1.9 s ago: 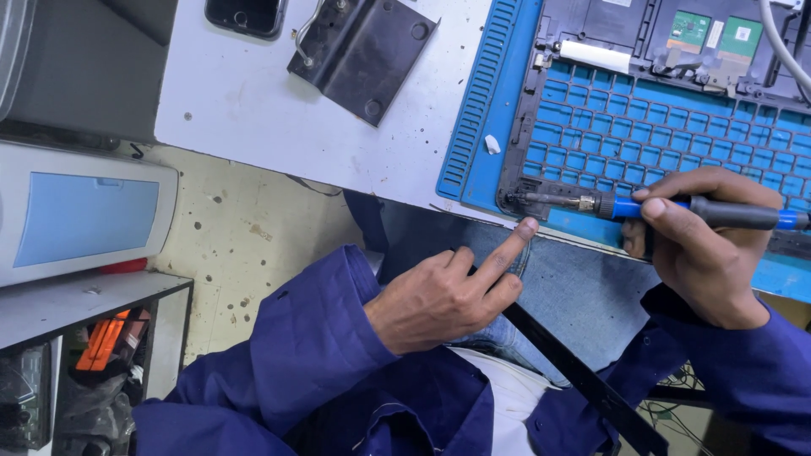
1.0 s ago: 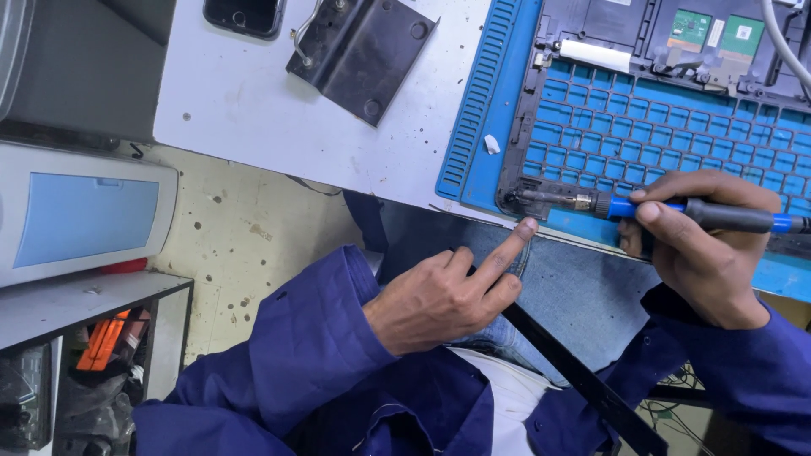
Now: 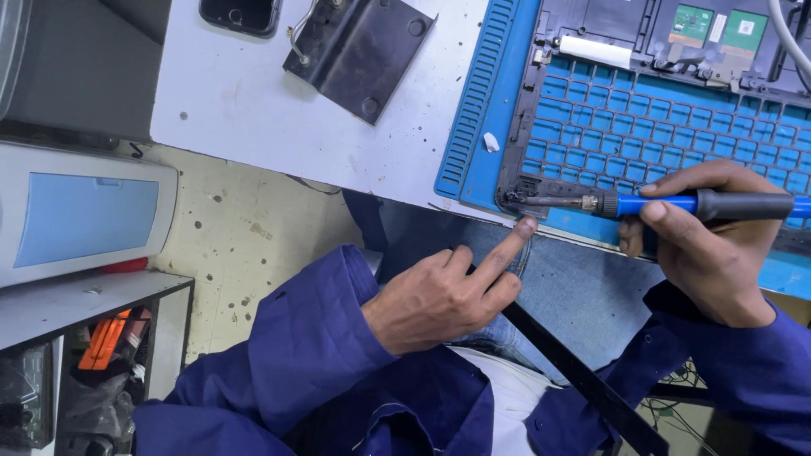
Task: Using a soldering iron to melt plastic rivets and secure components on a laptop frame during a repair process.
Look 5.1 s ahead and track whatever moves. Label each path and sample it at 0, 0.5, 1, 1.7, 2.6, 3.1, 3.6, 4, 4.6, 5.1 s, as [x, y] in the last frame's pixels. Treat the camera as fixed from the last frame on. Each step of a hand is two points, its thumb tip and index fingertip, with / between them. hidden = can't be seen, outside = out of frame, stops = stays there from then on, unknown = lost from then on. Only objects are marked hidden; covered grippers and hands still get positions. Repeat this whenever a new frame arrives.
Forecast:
blue soldering iron: [699, 204] [698, 205] [696, 205] [738, 225] [700, 275] [690, 273] [691, 277] [692, 276] [692, 273] [726, 265]
right hand: [642, 201]/[655, 191] [639, 199]/[653, 192] [635, 202]/[651, 193] [675, 227]/[689, 201] [630, 251]/[650, 245] [629, 260]/[640, 234] [629, 256]/[643, 236] [631, 258]/[640, 234] [629, 261]/[641, 233] [655, 256]/[667, 236]

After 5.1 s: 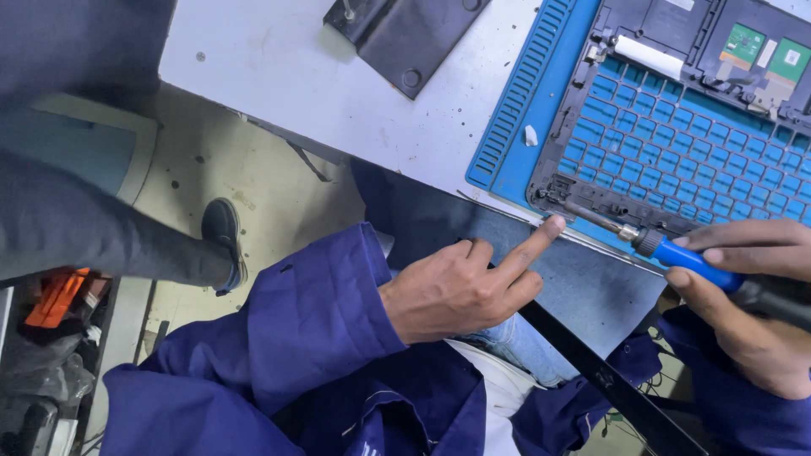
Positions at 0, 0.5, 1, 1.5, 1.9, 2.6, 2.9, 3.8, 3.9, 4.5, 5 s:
blue soldering iron: [743, 286] [771, 189] [725, 5] [671, 24] [652, 37] [636, 44] [633, 45] [644, 39] [643, 39] outside outside
long black plastic strip: [583, 360] [584, 355] [580, 355] [578, 357] [580, 357] [581, 355] [581, 356] [581, 356] [581, 356] [567, 381] [578, 406]
left hand: [518, 263]/[497, 292] [516, 266]/[500, 289] [506, 267]/[502, 288] [512, 266]/[496, 294] [513, 264]/[496, 292] [516, 265]/[499, 291] [516, 264]/[498, 289] [515, 262]/[497, 290] [516, 264]/[498, 289] [525, 296]/[519, 302] [546, 338]/[538, 343]
right hand: [673, 270]/[687, 252] [693, 206]/[771, 154] [670, 59]/outside [628, 68]/outside [607, 69]/[646, 41] [592, 77]/[635, 39] [593, 75]/[636, 41] [603, 69]/[657, 16] [602, 69]/outside outside outside

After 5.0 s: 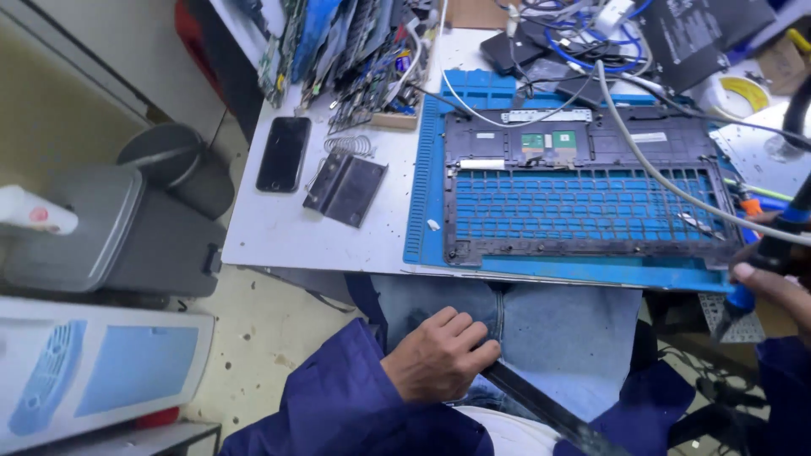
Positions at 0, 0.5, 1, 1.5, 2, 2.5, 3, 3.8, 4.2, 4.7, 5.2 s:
blue soldering iron: [768, 260] outside outside outside [746, 254] [701, 245] [705, 233] [740, 234] [762, 235] [723, 255] [580, 184]
long black plastic strip: [522, 393] [557, 306] [553, 294] [506, 270] [454, 268] [375, 193] [404, 177] [384, 201] [414, 134] [408, 146] [588, 408]
black laptop keyboard frame: [585, 186] [585, 186] [568, 192] [539, 196] [516, 197] [524, 198] [543, 196] [588, 221] [558, 146] [540, 151] [530, 141]
left hand: [480, 347]/[479, 354] [543, 263]/[553, 257] [544, 255]/[559, 242] [501, 235]/[504, 236] [427, 235]/[453, 225] [413, 236]/[398, 206] [453, 211]/[454, 191] [466, 245]/[469, 240] [458, 161]/[455, 164] [442, 181]/[447, 149] [585, 421]/[594, 398]
right hand: [738, 268]/[751, 219] outside outside outside [724, 271]/[730, 240] [689, 261]/[680, 233] [699, 248]/[685, 219] unknown

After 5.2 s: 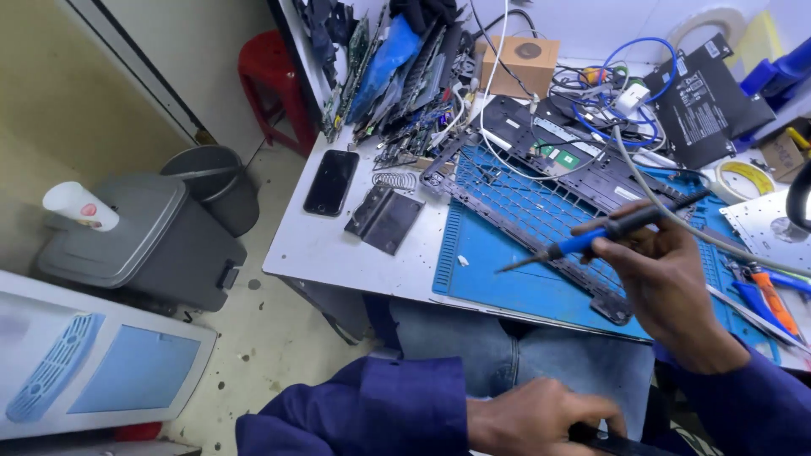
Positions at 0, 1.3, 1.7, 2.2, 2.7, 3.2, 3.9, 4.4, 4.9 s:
blue soldering iron: [611, 231] [421, 183] [437, 182] [680, 261] [797, 303] [781, 309] [753, 324] [749, 288] [739, 273]
long black plastic strip: [608, 442] [531, 390] [523, 380] [323, 235] [326, 234] [318, 238] [574, 288] [520, 253] [535, 269]
left hand: [605, 454]/[614, 434] [559, 438]/[574, 427] [568, 412]/[543, 394] [305, 249]/[330, 221] [326, 219]/[333, 212] [326, 222]/[339, 215] [581, 298]/[582, 334] [574, 283]/[563, 269] [593, 289]/[590, 275]
right hand: [597, 249]/[616, 219] [404, 195]/[409, 174] [427, 193]/[425, 175] [678, 255]/[657, 258] [795, 286]/[766, 306] [780, 289]/[746, 308] [729, 303]/[725, 319] [721, 300]/[727, 290] [718, 279]/[715, 274]

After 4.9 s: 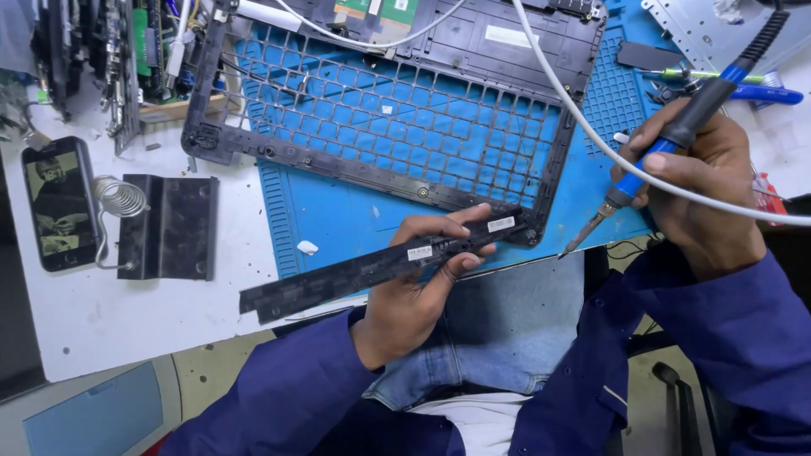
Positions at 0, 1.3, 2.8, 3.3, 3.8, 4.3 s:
blue soldering iron: [673, 138] [684, 160] [694, 180] stops
long black plastic strip: [383, 265] [386, 280] [376, 291] stops
left hand: [473, 260]/[463, 238] [481, 271]/[469, 248] stops
right hand: [644, 160]/[640, 144] [654, 172]/[662, 148] [651, 183]/[655, 173] stops

